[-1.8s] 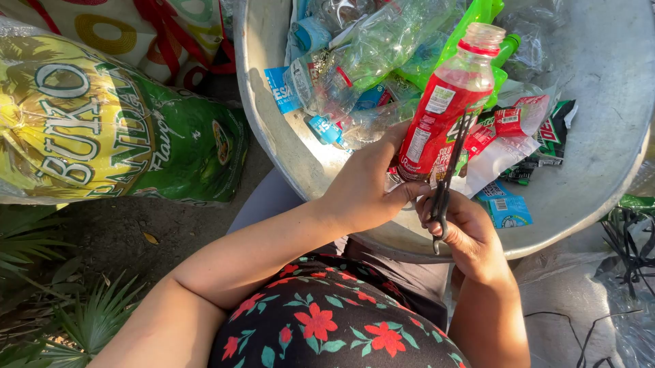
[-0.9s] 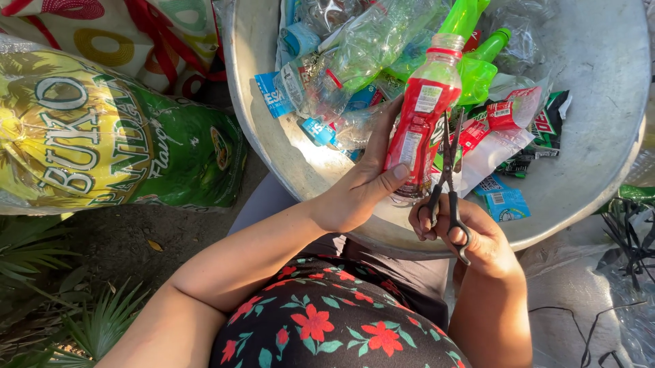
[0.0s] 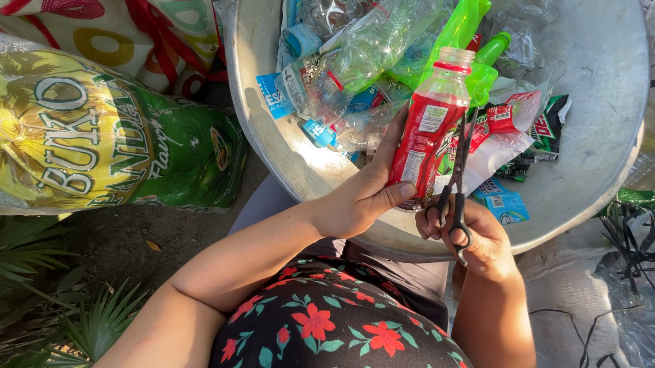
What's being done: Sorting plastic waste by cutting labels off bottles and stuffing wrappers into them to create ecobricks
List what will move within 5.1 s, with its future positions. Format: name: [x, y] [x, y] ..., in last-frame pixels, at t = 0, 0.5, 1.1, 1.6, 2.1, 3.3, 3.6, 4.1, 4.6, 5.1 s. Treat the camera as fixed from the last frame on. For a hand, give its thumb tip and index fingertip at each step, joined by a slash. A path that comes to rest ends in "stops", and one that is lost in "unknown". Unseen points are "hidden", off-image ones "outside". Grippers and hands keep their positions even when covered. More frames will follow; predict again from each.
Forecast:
black-handled scissors: [457, 178] [456, 178] [458, 181] [487, 176] [434, 156] [419, 183] stops
small clear bottle with red neck ring: [430, 129] [429, 132] [429, 130] [438, 137] [359, 83] [401, 132] [411, 157] [443, 138] [447, 134] [449, 117]
red C2 label with pink reverse: [426, 143] [432, 144] [432, 146] [440, 151] [367, 91] [419, 133] [441, 166] [461, 144] [467, 139] [473, 119]
left hand: [408, 181]/[402, 103] [411, 183]/[405, 103] [413, 183]/[403, 101] [415, 205]/[414, 118] [353, 132]/[331, 94] [371, 133]/[354, 104] [403, 161]/[395, 114] [425, 185]/[409, 131] [426, 195]/[414, 132] [414, 168]/[404, 111]
right hand: [460, 238]/[438, 230] [458, 236]/[440, 236] [463, 237]/[443, 234] [481, 226]/[465, 229] [430, 185]/[439, 185] [433, 177]/[475, 164] [403, 190]/[457, 147] [426, 185]/[460, 145] [433, 172]/[450, 141] [443, 164]/[461, 136]

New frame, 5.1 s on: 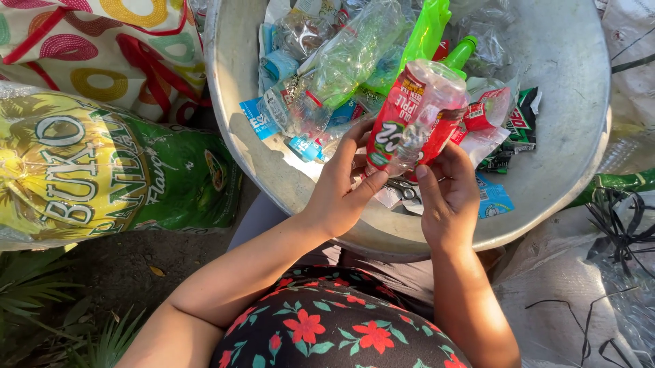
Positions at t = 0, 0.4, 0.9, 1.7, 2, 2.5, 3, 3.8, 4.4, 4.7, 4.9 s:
small clear bottle with red neck ring: [418, 121] [399, 124] [390, 120] [366, 114] [360, 109] [384, 111] [412, 164] [456, 57] stops
red C2 label with pink reverse: [411, 125] [422, 132] [428, 130] [438, 125] [450, 117] [468, 135] [456, 147] stops
left hand: [389, 172]/[375, 118] [399, 182]/[368, 117] [393, 177]/[370, 123] [350, 154]/[349, 119] [352, 152]/[344, 115] [368, 166]/[351, 119] [383, 179]/[367, 131] [374, 167]/[371, 138] [362, 164]/[353, 141] [358, 183]/[349, 159] [368, 183]/[355, 161]
right hand: [420, 165]/[435, 136] [408, 174]/[424, 150] [417, 174]/[431, 153] [447, 169]/[455, 150] [455, 166]/[467, 145] [488, 176]/[546, 153] [432, 176]/[478, 133] [388, 185]/[392, 158] [416, 186]/[424, 166] [572, 252]/[590, 247] outside

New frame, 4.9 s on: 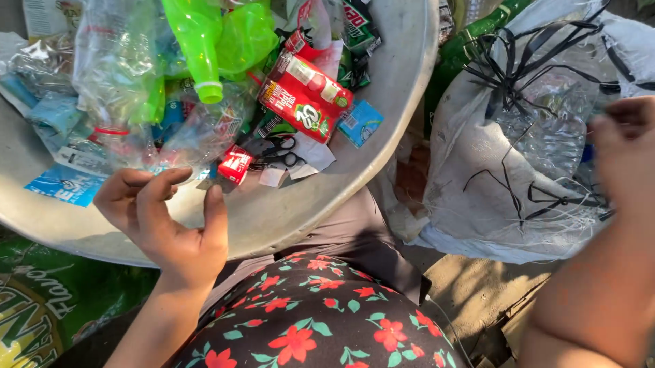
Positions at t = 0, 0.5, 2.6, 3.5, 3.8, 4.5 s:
black-handled scissors: [271, 154] [271, 154] hidden [303, 159] [306, 164] [335, 156]
red C2 label with pink reverse: [306, 96] [306, 96] [306, 96] [326, 122] [325, 128] [215, 222]
crumpled bottle with red C2 apple label: hidden hidden [247, 141] [171, 178] [187, 173] [171, 167]
left hand: [217, 187]/[185, 172] [214, 186]/[190, 170] [175, 206]/[232, 174] [129, 182]/[168, 160] [164, 179]/[176, 153] [158, 190]/[173, 157]
right hand: [603, 125]/[607, 118] [601, 154]/[610, 149] [303, 203]/[344, 178] [309, 177]/[311, 163] [312, 180]/[318, 170] [346, 188]/[351, 163]

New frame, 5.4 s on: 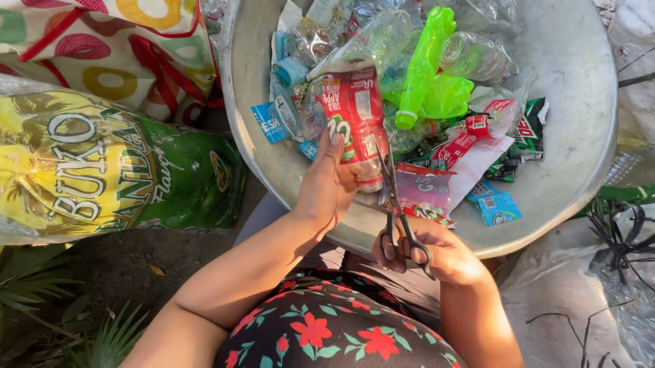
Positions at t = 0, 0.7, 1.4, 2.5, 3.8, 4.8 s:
black-handled scissors: [395, 209] [384, 209] [381, 199] [387, 196] stops
crumpled bottle with red C2 apple label: [355, 125] [344, 107] [364, 113] [372, 117] [369, 114] [376, 116]
left hand: [340, 134]/[333, 115] [326, 137]/[329, 105] [355, 148]/[351, 109] [361, 150]/[356, 116] [362, 150]/[354, 113] [367, 154]/[359, 118]
right hand: [416, 257]/[410, 260] [409, 253]/[392, 255] [393, 247]/[377, 246] [394, 241]/[383, 247] [403, 244]/[390, 252] [401, 243]/[388, 250]

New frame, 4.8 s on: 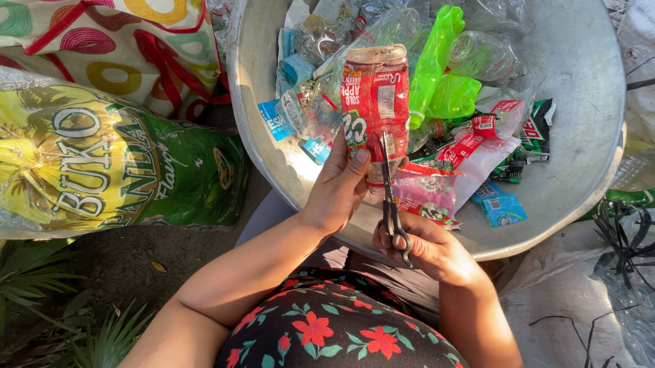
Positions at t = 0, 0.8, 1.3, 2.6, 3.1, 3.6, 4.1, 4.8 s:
black-handled scissors: [389, 194] [391, 194] [396, 190] [398, 188] [400, 187] [401, 187] [404, 185] [409, 186]
crumpled bottle with red C2 apple label: [376, 112] [384, 116] [394, 118] [398, 115] [404, 113] [404, 118] [406, 120] [410, 123]
left hand: [366, 150]/[358, 114] [376, 151]/[365, 107] [382, 160]/[374, 114] [382, 162]/[372, 116] [380, 164]/[371, 117] [388, 170]/[382, 126] stops
right hand: [400, 241]/[387, 247] [401, 239]/[389, 243] [403, 238]/[393, 241] [404, 237]/[394, 238] [404, 235]/[390, 236] [404, 237]/[393, 236] [406, 236]/[398, 238] [413, 235]/[399, 239]

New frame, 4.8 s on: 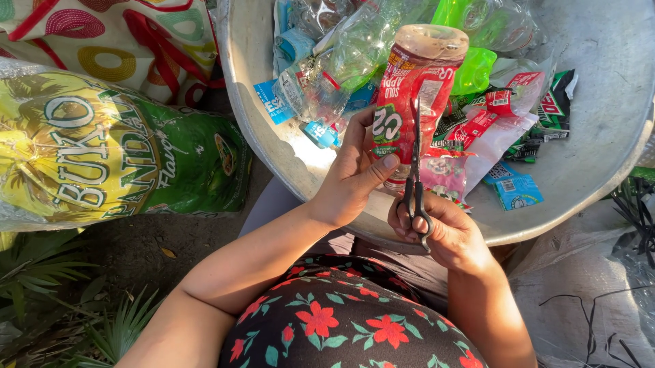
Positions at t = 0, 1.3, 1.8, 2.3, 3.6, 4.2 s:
black-handled scissors: [416, 170] [420, 168] [424, 166] [424, 167] [432, 165] [433, 166]
crumpled bottle with red C2 apple label: [416, 101] [424, 106] [427, 105] [425, 104] [429, 109] [431, 109]
left hand: [396, 158]/[388, 106] [400, 163]/[396, 111] [402, 163]/[397, 111] [401, 162]/[396, 112] [403, 166]/[397, 116] [405, 168]/[400, 119]
right hand: [420, 222]/[405, 227] [420, 226]/[404, 224] [424, 223]/[405, 219] [425, 224]/[409, 220] [434, 222]/[415, 220] [433, 223]/[414, 223]

